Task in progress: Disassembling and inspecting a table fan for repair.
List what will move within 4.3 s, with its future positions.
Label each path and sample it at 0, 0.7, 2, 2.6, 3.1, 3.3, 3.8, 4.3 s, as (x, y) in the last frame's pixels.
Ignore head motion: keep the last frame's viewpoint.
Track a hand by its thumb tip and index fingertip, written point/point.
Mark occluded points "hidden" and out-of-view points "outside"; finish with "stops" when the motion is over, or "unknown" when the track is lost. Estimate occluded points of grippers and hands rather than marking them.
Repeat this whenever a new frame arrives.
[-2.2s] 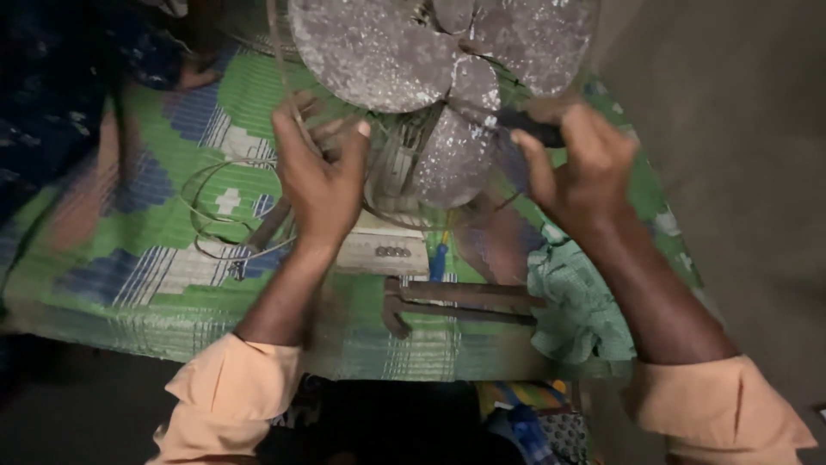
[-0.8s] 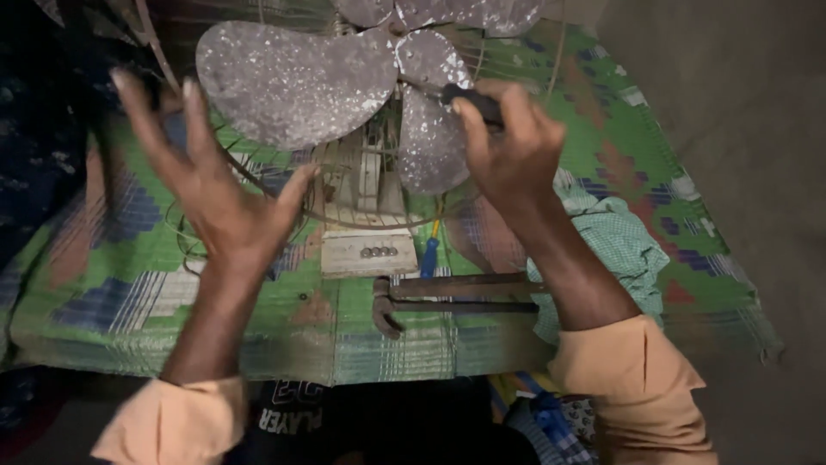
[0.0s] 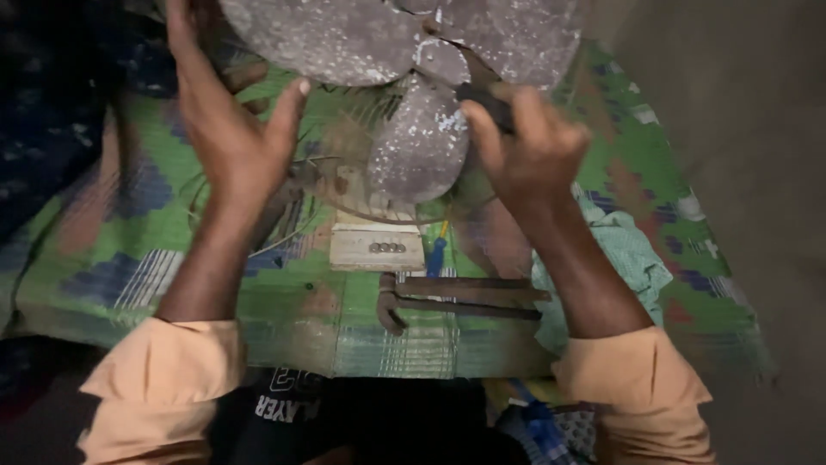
black-handled metal file: (467, 93) (480, 171) (467, 89) (459, 80) (483, 100) (594, 161) (528, 235) (497, 257)
left hand: (297, 88)/(198, 19) (342, 176)/(289, 126) (298, 128)/(233, 78) (294, 123)/(244, 84) (322, 161)/(249, 93) (317, 177)/(238, 111) (318, 188)/(257, 127) (380, 146)/(331, 36)
right hand: (465, 105)/(496, 97) (494, 186)/(491, 165) (486, 113)/(476, 97) (481, 110)/(473, 86) (496, 116)/(495, 103) (591, 167)/(607, 155) (521, 233)/(516, 236) (500, 254)/(490, 261)

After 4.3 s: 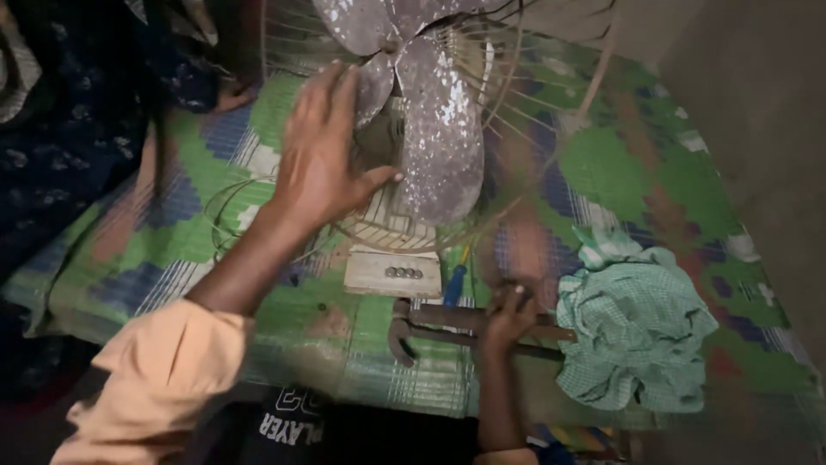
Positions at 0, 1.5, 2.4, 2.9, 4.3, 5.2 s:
table fan with worn metal blades: (413, 116) (406, 124) (397, 109) (404, 114) (401, 112) (401, 104)
black-handled metal file: (514, 287) (518, 281) (427, 103) (409, 85) (515, 118) (481, 117)
left hand: (391, 174)/(345, 67) (340, 255)/(295, 205) (367, 184)/(319, 131) (351, 136)/(344, 129) (347, 159)/(214, 81) (315, 126)/(259, 77)
right hand: (517, 284)/(506, 291) (505, 281)/(501, 291) (454, 115)/(454, 88) (429, 97)/(422, 72) (522, 131)/(531, 122) (479, 126)/(492, 117)

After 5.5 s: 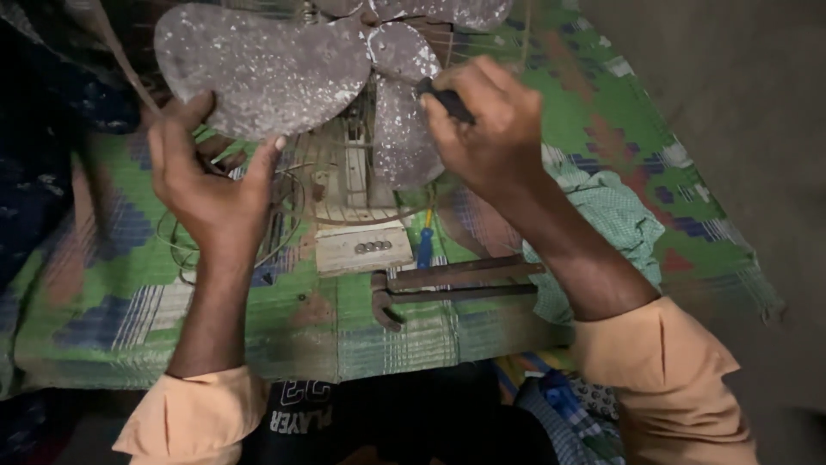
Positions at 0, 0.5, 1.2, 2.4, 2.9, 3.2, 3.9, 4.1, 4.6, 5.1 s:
table fan with worn metal blades: (351, 88) (347, 91) (348, 87) (334, 95) (311, 84) (329, 94) (378, 114) (374, 102) (378, 96) (384, 90)
black-handled metal file: (429, 88) (404, 129) (395, 117) (375, 76) (359, 57) (392, 122) (503, 249) (470, 249) (459, 173) (480, 132)
left hand: (275, 135)/(207, 101) (261, 148)/(207, 117) (245, 167)/(193, 127) (343, 201)/(297, 157) (334, 203)/(285, 154) (336, 211)/(287, 157) (349, 216)/(324, 165) (335, 194)/(334, 173) (356, 199)/(331, 161) (353, 199)/(338, 165)
right hand: (428, 93)/(439, 85) (411, 162)/(401, 134) (402, 164)/(398, 129) (395, 85)/(382, 91) (386, 89)/(346, 58) (424, 147)/(392, 110) (512, 273)/(503, 241) (475, 266)/(480, 238) (471, 188)/(461, 169) (494, 174)/(472, 155)

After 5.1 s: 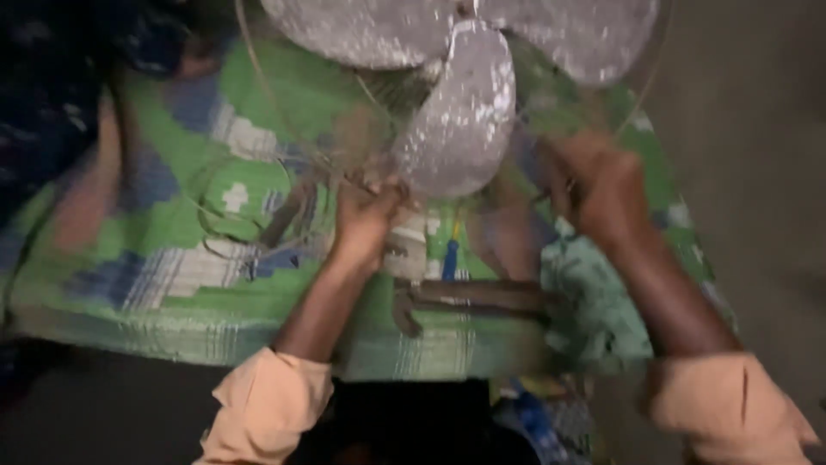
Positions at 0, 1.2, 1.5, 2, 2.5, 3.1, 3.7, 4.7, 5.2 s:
table fan with worn metal blades: (445, 88) (435, 99) (430, 90) (429, 94) (424, 92) (425, 88) (430, 90) (426, 98) (437, 91)
black-handled metal file: (539, 150) (507, 196) (523, 154) (507, 180) (510, 138) (514, 144) (526, 188) (509, 186) (511, 290)
left hand: (394, 190)/(383, 153) (403, 185)/(399, 182) (403, 184)/(398, 184) (404, 187)/(398, 188) (402, 186)/(401, 183) (406, 184)/(402, 182) (403, 178)/(397, 180) (405, 186)/(399, 180) (412, 235)/(348, 196)
right hand: (544, 193)/(527, 171) (529, 216)/(523, 195) (536, 195)/(524, 169) (531, 177)/(524, 163) (527, 163)/(521, 137) (523, 177)/(515, 156) (530, 204)/(524, 187) (520, 198)/(525, 186) (508, 299)/(518, 286)

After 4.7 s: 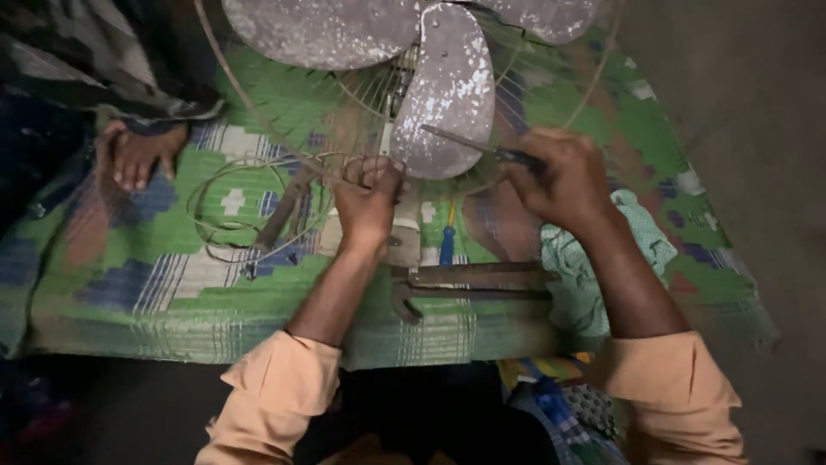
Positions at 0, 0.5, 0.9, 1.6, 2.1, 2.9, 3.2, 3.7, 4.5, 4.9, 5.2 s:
table fan with worn metal blades: (410, 78) (421, 69) (421, 69) (421, 69) (422, 68) (409, 68) (416, 65) (413, 57) (434, 72) stops
black-handled metal file: (497, 152) (514, 262) (495, 277) (484, 277) (481, 275) (500, 256) (500, 237) (535, 185) (503, 163) (487, 150) (470, 149)
left hand: (396, 165)/(390, 160) (407, 211)/(339, 177) (371, 259)/(356, 253) (478, 216)/(451, 124) (481, 218)/(450, 118) (451, 150)/(428, 105) (450, 147)/(431, 128) (437, 142)/(425, 133) (401, 138)/(374, 93) (312, 56)/(273, 29) (340, 90)/(327, 80)
right hand: (509, 163)/(513, 151) (512, 271)/(521, 258) (487, 285)/(496, 274) (478, 289)/(488, 277) (476, 287)/(485, 277) (499, 270)/(518, 246) (497, 247)/(508, 222) (529, 210)/(527, 207) (510, 175)/(518, 146) (475, 148)/(470, 123) (490, 158)/(484, 137)

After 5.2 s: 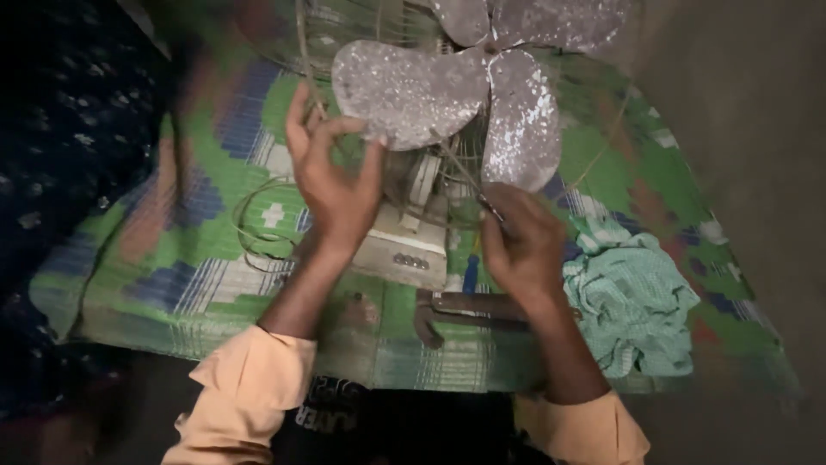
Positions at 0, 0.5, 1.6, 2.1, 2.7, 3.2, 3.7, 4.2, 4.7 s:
table fan with worn metal blades: (458, 116) (456, 133) (456, 115) (441, 109) (452, 105) (449, 118) (450, 123) (442, 122) (442, 114)
black-handled metal file: (480, 194) (516, 191) (526, 166) (515, 194) (524, 174) (502, 198) (496, 199) (480, 188) (482, 169)
left hand: (364, 135)/(353, 127) (401, 184)/(371, 77) (412, 209)/(384, 112) (412, 201)/(381, 104) (416, 198)/(383, 102) (418, 196)/(380, 102) (421, 209)/(382, 117) (435, 217)/(373, 116) (438, 212)/(375, 111)
right hand: (499, 202)/(494, 183) (525, 204)/(521, 181) (526, 192)/(515, 168) (524, 214)/(511, 194) (523, 210)/(513, 178) (516, 209)/(509, 183) (524, 209)/(510, 184) (488, 199)/(480, 175) (476, 194)/(470, 173)

